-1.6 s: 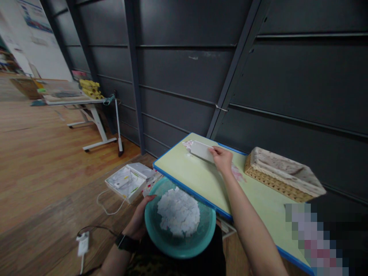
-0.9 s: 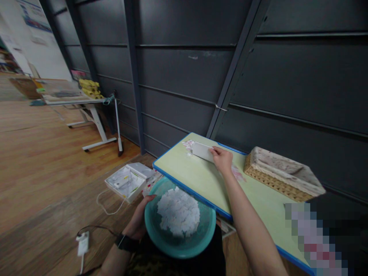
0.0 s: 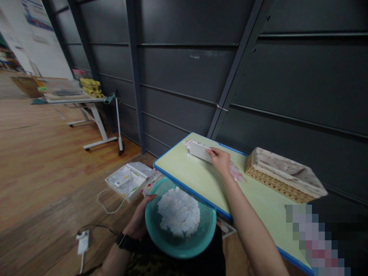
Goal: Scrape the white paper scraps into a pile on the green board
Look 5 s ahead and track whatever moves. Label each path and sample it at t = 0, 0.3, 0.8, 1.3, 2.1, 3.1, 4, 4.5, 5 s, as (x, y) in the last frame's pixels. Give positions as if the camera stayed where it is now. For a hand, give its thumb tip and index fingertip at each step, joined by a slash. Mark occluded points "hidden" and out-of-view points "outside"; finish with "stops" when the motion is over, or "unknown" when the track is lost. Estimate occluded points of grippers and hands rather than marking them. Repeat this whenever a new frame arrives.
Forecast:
white plastic scraper: (200, 152) (200, 152) (194, 154) (198, 152) (200, 153) (199, 153) (197, 153) (210, 156) (204, 167)
right hand: (208, 150)/(207, 149) (209, 149)/(208, 149) (203, 152)/(200, 150) (207, 150)/(206, 149) (209, 150)/(208, 148) (208, 149)/(207, 148) (206, 151)/(204, 149) (219, 148)/(218, 148) (209, 157)/(208, 160)

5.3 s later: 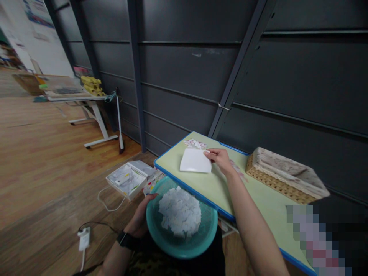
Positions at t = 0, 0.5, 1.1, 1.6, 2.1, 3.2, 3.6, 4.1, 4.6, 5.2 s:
white plastic scraper: (195, 161) (202, 150) (203, 149) (203, 148) (202, 149) (210, 150) stops
right hand: (206, 153)/(204, 154) (212, 149)/(211, 150) (213, 149)/(211, 149) (212, 149)/(211, 149) (211, 150)/(210, 149) (220, 147)/(220, 148) (218, 148)/(218, 149) stops

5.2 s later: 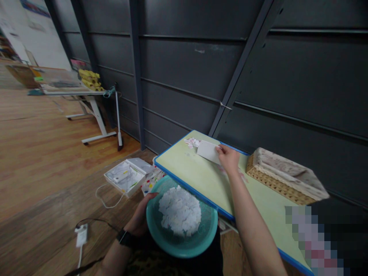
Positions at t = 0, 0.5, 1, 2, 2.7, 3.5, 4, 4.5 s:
white plastic scraper: (209, 151) (207, 151) (203, 150) (204, 151) (205, 151) (214, 166) (215, 164) (221, 168)
teal bowl of paper scraps: (182, 218) (182, 218) (182, 219) (183, 219) (183, 219) hidden hidden (190, 232)
right hand: (218, 148)/(217, 147) (217, 148)/(215, 147) (212, 149)/(210, 147) (213, 149)/(212, 147) (213, 149)/(212, 149) (201, 153)/(197, 151) (200, 153)/(201, 153) (205, 154)/(202, 154)

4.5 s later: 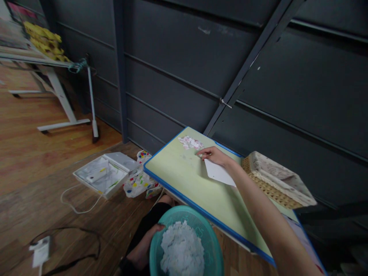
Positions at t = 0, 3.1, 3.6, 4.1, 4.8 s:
white plastic scraper: (219, 172) (226, 178) (225, 178) (227, 178) (230, 179)
right hand: (202, 157)/(198, 156) (203, 157)/(210, 161) (205, 156)/(205, 160) (206, 152)/(212, 158) (207, 158)/(208, 161)

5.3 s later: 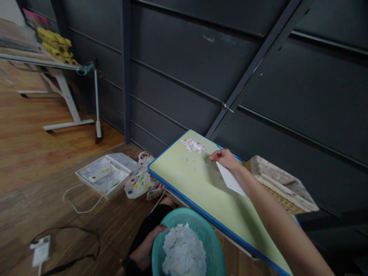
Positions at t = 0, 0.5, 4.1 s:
white plastic scraper: (231, 179) (229, 180) (219, 172)
teal bowl of paper scraps: (188, 251) (188, 251) (178, 242)
left hand: (166, 228)/(171, 235) (165, 227)/(171, 235) (158, 216)/(160, 216)
right hand: (210, 159)/(210, 160) (208, 159)/(207, 156) (230, 178)/(223, 172)

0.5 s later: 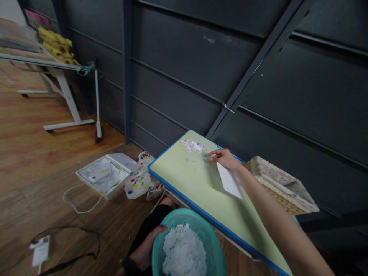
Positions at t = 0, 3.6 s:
white plastic scraper: (229, 180) (220, 173)
teal bowl of paper scraps: (188, 251) (178, 243)
left hand: (165, 228)/(171, 235) (158, 216)/(161, 216)
right hand: (208, 160)/(208, 157) (230, 178)/(224, 173)

